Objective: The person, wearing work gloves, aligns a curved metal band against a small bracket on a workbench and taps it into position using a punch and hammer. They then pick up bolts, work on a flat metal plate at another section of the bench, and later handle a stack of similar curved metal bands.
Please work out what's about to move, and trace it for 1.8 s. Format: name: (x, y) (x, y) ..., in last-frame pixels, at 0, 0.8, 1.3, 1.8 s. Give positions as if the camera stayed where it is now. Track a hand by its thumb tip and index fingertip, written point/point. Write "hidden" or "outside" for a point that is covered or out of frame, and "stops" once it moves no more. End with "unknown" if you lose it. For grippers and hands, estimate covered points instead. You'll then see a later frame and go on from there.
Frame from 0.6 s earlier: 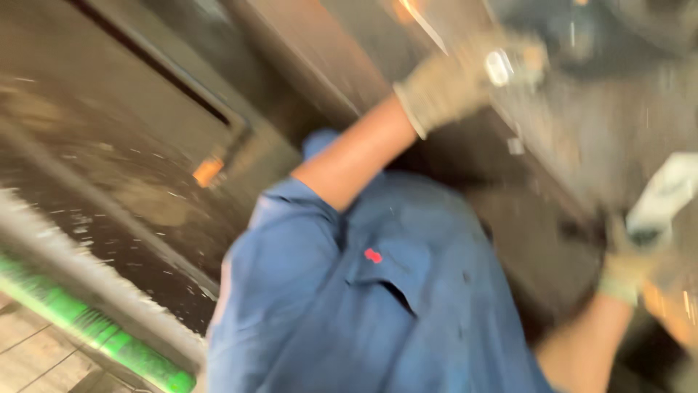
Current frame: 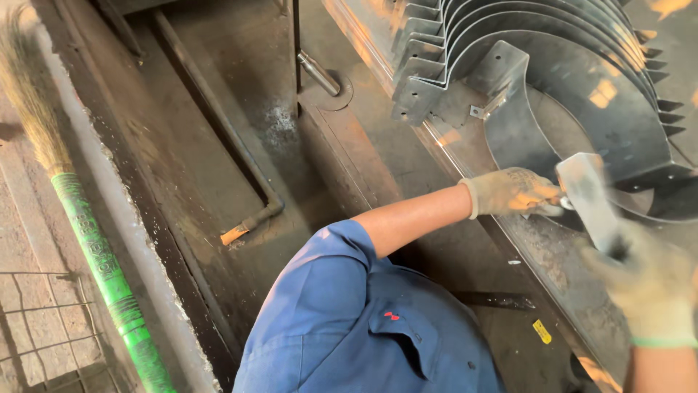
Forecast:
right hand: (591, 257)/(611, 255) (608, 292)/(617, 294) (624, 305)/(630, 307) (636, 314)/(640, 315)

